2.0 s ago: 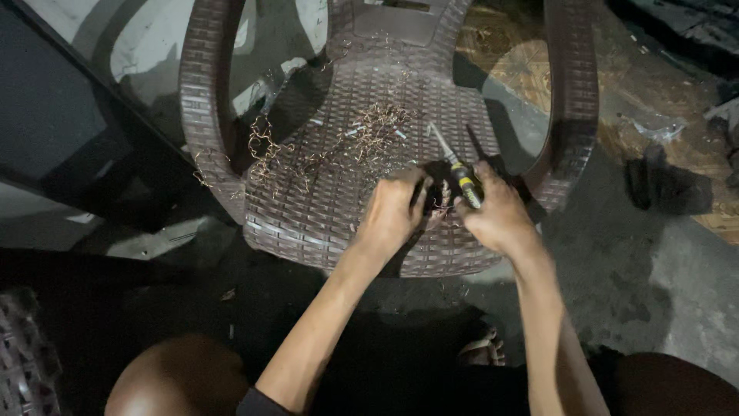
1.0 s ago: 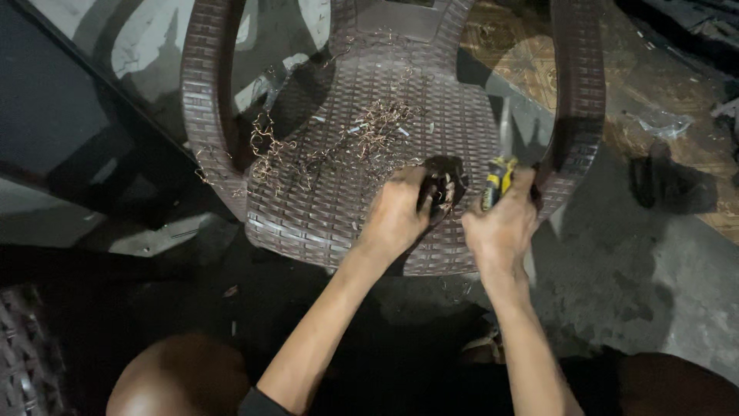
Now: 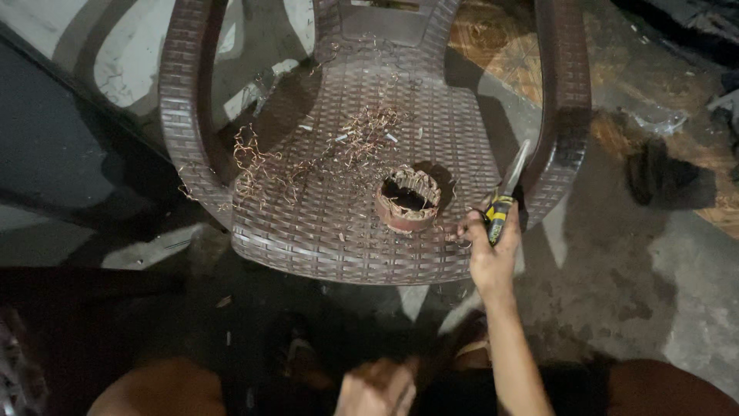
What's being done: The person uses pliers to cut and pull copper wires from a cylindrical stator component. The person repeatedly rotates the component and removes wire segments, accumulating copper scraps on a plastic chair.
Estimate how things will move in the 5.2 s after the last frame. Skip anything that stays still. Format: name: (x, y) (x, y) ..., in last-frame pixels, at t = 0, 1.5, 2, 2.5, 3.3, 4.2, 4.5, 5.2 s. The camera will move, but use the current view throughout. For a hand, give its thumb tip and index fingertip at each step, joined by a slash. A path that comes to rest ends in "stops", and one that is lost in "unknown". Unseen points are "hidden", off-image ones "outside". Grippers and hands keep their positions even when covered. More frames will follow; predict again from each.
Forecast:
yellow and black needle-nose pliers: (502, 202) (581, 93) (575, 81) (493, 143) (455, 176) (429, 178) (432, 182) (433, 271)
reddish-brown cylindrical stator: (408, 200) (428, 197) (372, 199) (360, 214) (368, 217) (384, 202) (392, 214) (389, 208)
left hand: (410, 373)/(412, 351) (419, 203)/(387, 175) (336, 175)/(361, 177) (340, 198)/(355, 192) (353, 213)/(363, 212) (361, 201)/(357, 205) (384, 184)/(381, 176) (365, 181)/(371, 182)
right hand: (472, 215)/(485, 201) (568, 110)/(559, 107) (539, 102)/(541, 90) (480, 144)/(476, 142) (427, 195)/(435, 188) (413, 208)/(415, 191) (419, 211)/(416, 191) (454, 310)/(465, 262)

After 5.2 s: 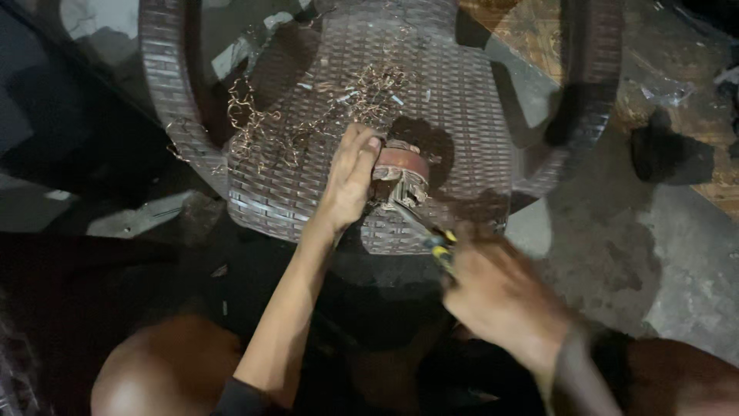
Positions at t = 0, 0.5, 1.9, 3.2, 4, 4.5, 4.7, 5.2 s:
yellow and black needle-nose pliers: (439, 240) (405, 209) (411, 225) (402, 233) (411, 235) (413, 237) (412, 229) (419, 228)
reddish-brown cylindrical stator: (397, 173) (402, 170) (370, 146) (393, 164) (393, 161) stops
left hand: (373, 143)/(378, 144) (370, 143)/(381, 141) (306, 120)/(339, 151) (353, 128)/(356, 147) (351, 129)/(356, 152) (355, 123)/(359, 142) (353, 122)/(359, 140) (350, 123)/(356, 146)
right hand: (460, 280)/(471, 231) (413, 241)/(431, 212) (424, 265)/(396, 246) (409, 264)/(402, 239) (406, 268)/(412, 227) (411, 264)/(410, 237) (429, 269)/(402, 249) (429, 264)/(416, 246)

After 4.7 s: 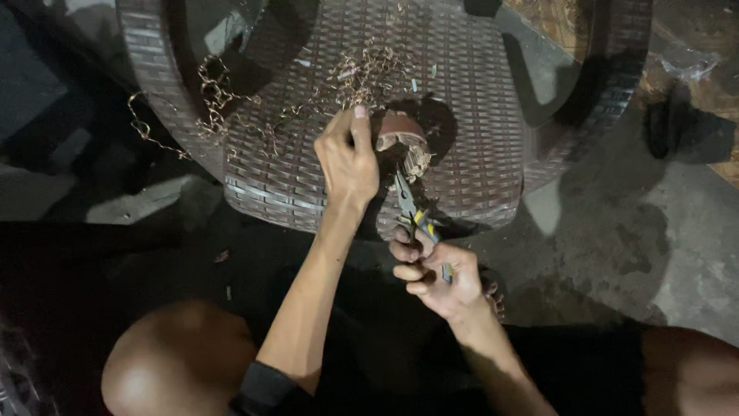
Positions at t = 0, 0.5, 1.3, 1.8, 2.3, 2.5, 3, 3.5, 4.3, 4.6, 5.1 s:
yellow and black needle-nose pliers: (417, 220) (424, 218) (427, 207) (433, 224) (438, 214) (442, 210) (436, 205) (435, 209) (443, 207) (436, 201) (435, 186)
left hand: (356, 106)/(361, 125) (353, 107)/(358, 132) (354, 101)/(360, 121) (365, 106)/(366, 111) (380, 91)/(375, 102) (384, 93)/(375, 104) (404, 101)/(377, 115) (409, 106)/(377, 115) (412, 107)/(381, 117) (412, 108)/(384, 121) (409, 118)/(388, 124)
right hand: (435, 261)/(407, 241) (434, 256)/(421, 237) (456, 239)/(413, 229) (429, 259)/(456, 211) (437, 253)/(457, 205) (449, 249)/(463, 213) (447, 242)/(457, 200) (441, 248)/(460, 210) (455, 243)/(467, 209) (445, 233)/(457, 203) (463, 206)/(432, 207)

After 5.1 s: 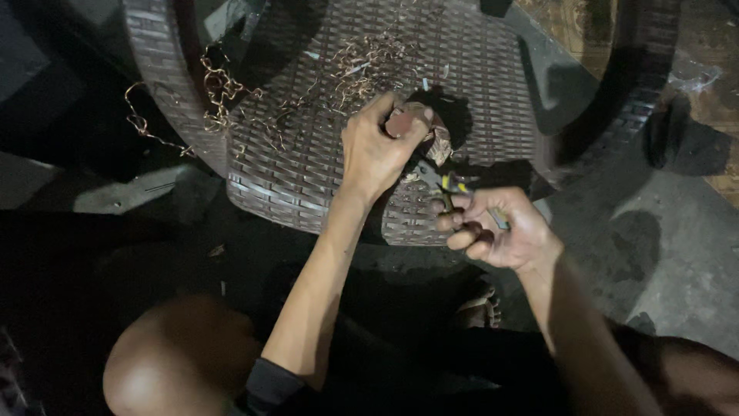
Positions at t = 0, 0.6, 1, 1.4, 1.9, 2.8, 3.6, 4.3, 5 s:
yellow and black needle-nose pliers: (448, 188) (456, 200) (460, 213) (453, 215) (443, 204) (461, 216) (445, 203) (448, 211) (423, 207)
reddish-brown cylindrical stator: (420, 135) (427, 137) (430, 136) (429, 137) (428, 137) (426, 137) (425, 138) (411, 153) (395, 139)
tangle of copper wire: (321, 82) (321, 82) (321, 82) (321, 82) (321, 82) (328, 101) (321, 104) (305, 114) (302, 107)
left hand: (428, 117)/(404, 122) (435, 119)/(407, 124) (436, 113)/(407, 122) (436, 111)/(406, 120) (435, 112)/(405, 118) (431, 113)/(401, 122) (433, 109)/(402, 124) (410, 112)/(407, 126) (372, 125)/(370, 137)
right hand: (476, 210)/(443, 209) (454, 227)/(455, 223) (470, 250)/(486, 214) (456, 252)/(480, 212) (446, 239)/(464, 211) (454, 256)/(470, 211) (451, 253)/(469, 215) (447, 243)/(468, 200) (429, 245)/(442, 199)

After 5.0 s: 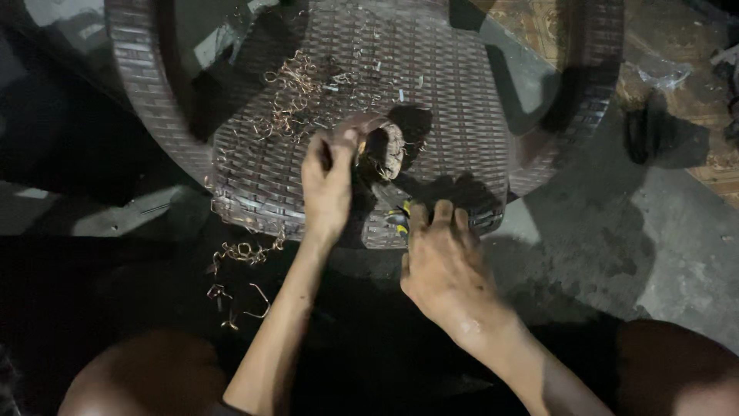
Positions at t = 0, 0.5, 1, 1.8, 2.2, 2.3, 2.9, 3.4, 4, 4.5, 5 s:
yellow and black needle-nose pliers: (401, 214) (391, 213) (378, 206) (430, 228) (428, 223) (429, 224) (436, 233) (424, 228) (421, 222) (411, 215) (412, 228)
reddish-brown cylindrical stator: (373, 148) (375, 159) (385, 163) (382, 163) (386, 160) stops
tangle of copper wire: (281, 121) (287, 117) (285, 116) (291, 107) (292, 107) (293, 109) (293, 112) (293, 111) (292, 110) (289, 115) (286, 113)
left hand: (348, 136)/(350, 147) (329, 137)/(344, 144) (347, 137)/(349, 160) (352, 132)/(350, 158) (360, 125)/(360, 151) (360, 124)/(357, 149) (365, 122)/(363, 147) (372, 123)/(379, 136) stops
right hand: (409, 250)/(419, 204) (402, 255)/(413, 217) (381, 240)/(396, 208) (438, 267)/(433, 258) (435, 273)/(442, 222) (439, 272)/(443, 224) (439, 277)/(444, 234) (428, 265)/(424, 253) (431, 272)/(441, 232) (428, 224)/(416, 228) (411, 258)/(429, 209)

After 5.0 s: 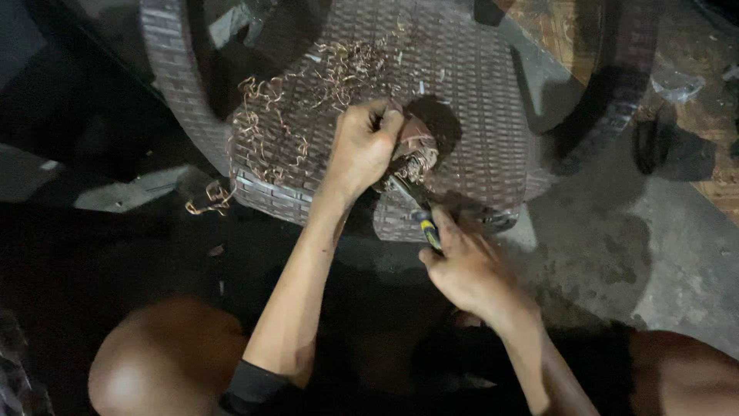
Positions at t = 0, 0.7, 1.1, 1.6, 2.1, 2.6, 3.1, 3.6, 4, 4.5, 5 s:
yellow and black needle-nose pliers: (425, 220) (433, 194) (430, 214) (491, 239) (449, 123) (463, 149) (458, 167) (448, 176) (430, 198) (392, 211) (405, 200)
reddish-brown cylindrical stator: (411, 149) (418, 152) (419, 155) (415, 159) (406, 159) (405, 168) (404, 170) (413, 188) (425, 179) (429, 165) (431, 157)
tangle of copper wire: (312, 97) (306, 94) (303, 95) (304, 94) (304, 94) (306, 92) (306, 83) (307, 88) (310, 87) (291, 103) (291, 107)
left hand: (394, 114)/(399, 127) (402, 114)/(400, 126) (404, 111)/(401, 119) (402, 116)/(399, 119) (384, 110)/(382, 112) (403, 128)/(399, 129) (400, 112)/(383, 103) (396, 168)/(381, 130) (406, 160)/(396, 124) (390, 146)/(384, 123) (380, 162)/(377, 100)
right hand: (424, 249)/(442, 202) (450, 223)/(439, 212) (444, 248)/(420, 223) (492, 287)/(488, 249) (432, 152)/(448, 130) (439, 165)/(453, 141) (438, 173)/(455, 157) (449, 190)/(461, 175) (448, 224)/(460, 196) (421, 221)/(421, 212) (437, 208)/(438, 193)

